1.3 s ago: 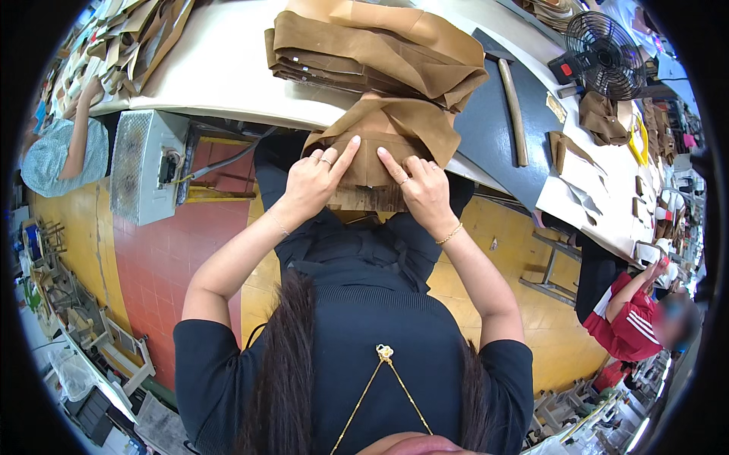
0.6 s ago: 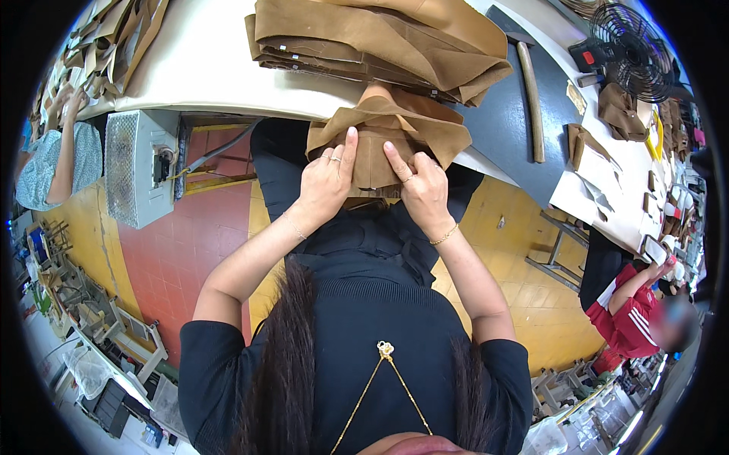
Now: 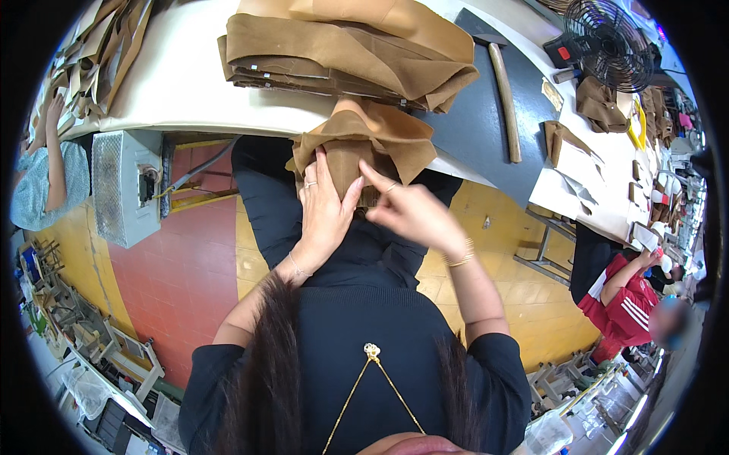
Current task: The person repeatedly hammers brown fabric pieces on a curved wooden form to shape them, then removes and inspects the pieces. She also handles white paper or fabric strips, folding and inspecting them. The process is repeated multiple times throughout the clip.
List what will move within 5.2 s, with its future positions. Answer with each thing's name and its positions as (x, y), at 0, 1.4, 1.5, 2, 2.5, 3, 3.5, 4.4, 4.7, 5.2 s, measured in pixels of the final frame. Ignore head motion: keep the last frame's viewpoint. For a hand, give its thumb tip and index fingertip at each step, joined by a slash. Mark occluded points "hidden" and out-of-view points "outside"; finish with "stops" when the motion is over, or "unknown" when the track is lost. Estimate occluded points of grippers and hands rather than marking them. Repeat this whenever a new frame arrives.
wooden-handled hammer: (505, 93) (411, 166) (381, 188) (415, 219) (388, 207) (385, 228) (391, 232) (384, 172) (381, 195) (491, 156)
left hand: (363, 182)/(317, 149) (371, 186)/(331, 150) (371, 188)/(333, 149) (369, 184)/(331, 144) (370, 187)/(332, 145) (368, 183)/(330, 145) (368, 183)/(332, 147) (369, 183)/(329, 143) (367, 185)/(328, 145) (359, 202)/(314, 155)
right hand: (376, 217)/(360, 171) (423, 197)/(415, 155) (407, 207)/(387, 173) (402, 223)/(391, 195) (400, 225)/(381, 203) (397, 239)/(372, 231) (396, 237)/(376, 225) (406, 194)/(377, 161) (404, 214)/(377, 186) (482, 161)/(489, 137)

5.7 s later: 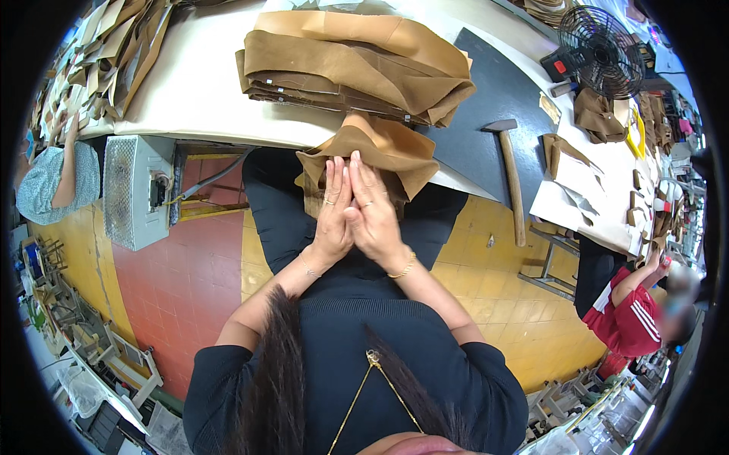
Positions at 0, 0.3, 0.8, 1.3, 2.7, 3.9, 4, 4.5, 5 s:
brown suede shoe upper: (364, 150) (359, 162) (358, 158) (341, 173) outside stops
small white reinforcement sheet: hidden hidden hidden hidden hidden (106, 171) (120, 171) (111, 161) (118, 162)
left hand: (355, 203)/(346, 166) (362, 212)/(336, 170) (304, 176)/(303, 169) (218, 168)/(218, 152) outside (101, 162)/(96, 165) (112, 169)/(105, 171) (112, 161)/(108, 161) (103, 155)/(88, 159)
right hand: (346, 209)/(357, 163) (358, 212)/(369, 166) (404, 187)/(389, 188) (454, 206)/(444, 196) (475, 118)/(486, 109) (466, 141)/(465, 138) (460, 138)/(460, 136) (454, 147)/(454, 143) (484, 158)/(486, 152)

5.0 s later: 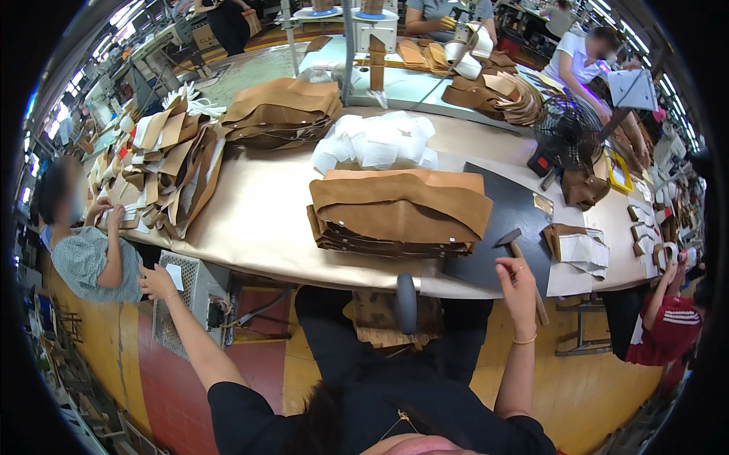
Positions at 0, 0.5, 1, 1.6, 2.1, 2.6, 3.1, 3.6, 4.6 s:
wooden-handled hammer: (526, 271) (526, 271) (526, 271) (526, 271) (525, 283) (553, 353) (554, 296) (567, 282) (558, 281)
white-lined brown shoe upper: (578, 247) (578, 247) (581, 251) (629, 223) (608, 206) (524, 281) (502, 283) (503, 279) (499, 287)
left hand: (156, 264)/(139, 262) (411, 151)/(418, 115) (547, 238)/(542, 223) (636, 178)/(635, 176) (659, 141)/(657, 139) (446, 276)/(451, 271) (526, 291)/(534, 278) (522, 249)/(523, 243) (523, 253)/(520, 251)
right hand: (501, 267)/(502, 262) (524, 289)/(531, 279) (537, 271)/(540, 262) (525, 245)/(543, 228) (490, 260)/(499, 251) (554, 330)/(548, 329) (545, 285)/(550, 277) (556, 271)/(561, 257) (544, 262)/(548, 247)

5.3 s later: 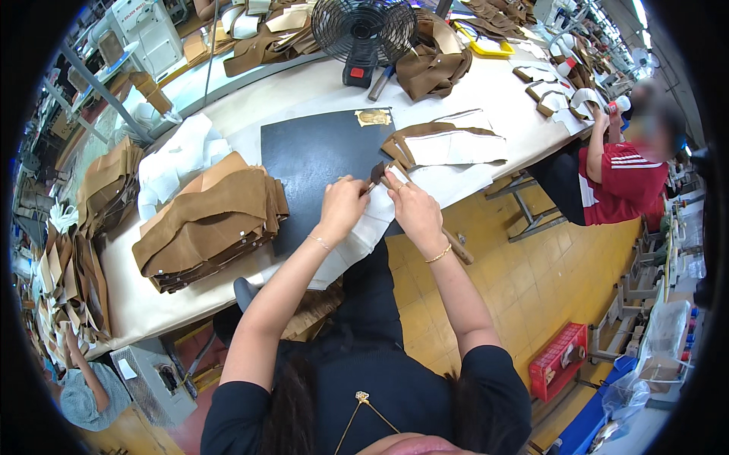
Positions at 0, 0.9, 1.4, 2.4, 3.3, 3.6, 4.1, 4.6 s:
wooden-handled hammer: (415, 207) (404, 218) (399, 222) (420, 182) (408, 214) (407, 213) (407, 216) (407, 229)
white-lined brown shoe upper: (359, 235) (360, 226) (360, 224) (371, 215) (370, 211) (369, 214) stops
left hand: (367, 194)/(367, 190) (356, 208)/(352, 205) (349, 212)/(350, 210) (363, 192)/(364, 190) (356, 201)/(353, 195) (355, 206)/(353, 201) (354, 210)/(352, 208) (355, 212)/(354, 210)
right hand: (392, 190)/(388, 169) (380, 204)/(376, 179) (376, 210)/(373, 186) (403, 172)/(401, 150) (381, 198)/(376, 176) (381, 199)/(375, 176) (380, 201)/(373, 178) (377, 207)/(370, 183)

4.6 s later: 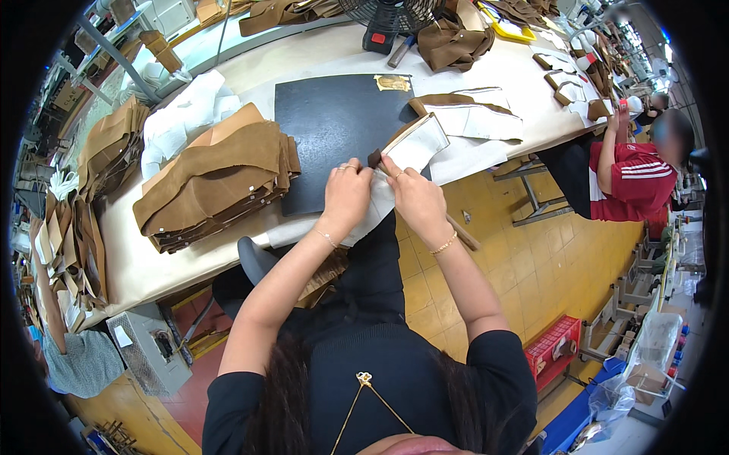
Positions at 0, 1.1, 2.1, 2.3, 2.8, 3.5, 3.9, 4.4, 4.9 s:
wooden-handled hammer: (419, 199) (411, 188) (401, 195) (402, 196) (401, 178) (399, 193) (397, 189) (397, 188) (395, 195)
white-lined brown shoe upper: (382, 185) (381, 168) (380, 170) (382, 162) (398, 147) (391, 153) stops
left hand: (367, 178)/(366, 176) (364, 168)/(361, 167) (361, 190)/(356, 182) (354, 191)/(351, 186) (355, 165)/(355, 160) (344, 179)/(352, 168) (346, 178)/(351, 167) (350, 178)/(350, 169) (345, 184)/(346, 178)
right hand: (391, 174)/(386, 148) (386, 168)/(381, 146) (383, 182)/(377, 157) (379, 183)/(372, 159) (383, 164)/(378, 137) (379, 175)/(373, 151) (381, 175)/(374, 151) (380, 175)/(375, 152) (377, 177)/(369, 154)

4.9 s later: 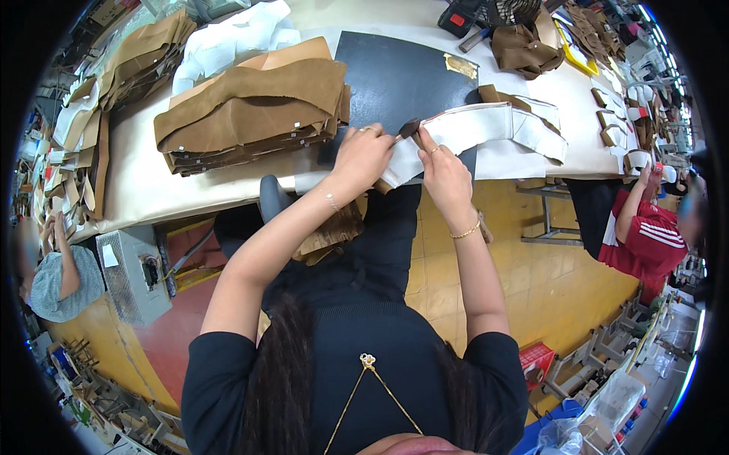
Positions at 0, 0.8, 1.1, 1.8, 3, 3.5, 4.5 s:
wooden-handled hammer: (440, 174) (433, 185) (425, 194) (415, 199) (411, 89) stops
small white reinforcement sheet: (109, 256) (109, 256) (109, 256) (109, 256) (113, 251) (112, 249) (88, 222)
left hand: (388, 148)/(390, 143) (371, 165)/(372, 160) (372, 170)/(370, 165) (368, 178)/(361, 176) (121, 250)/(122, 263) (109, 245)/(106, 252) (93, 232)/(85, 222)
right hand: (423, 151)/(422, 126) (411, 165)/(409, 139) (403, 170)/(399, 141) (393, 181)/(388, 151) (422, 121)/(423, 105) (399, 125)/(394, 113) (377, 130)/(375, 113)

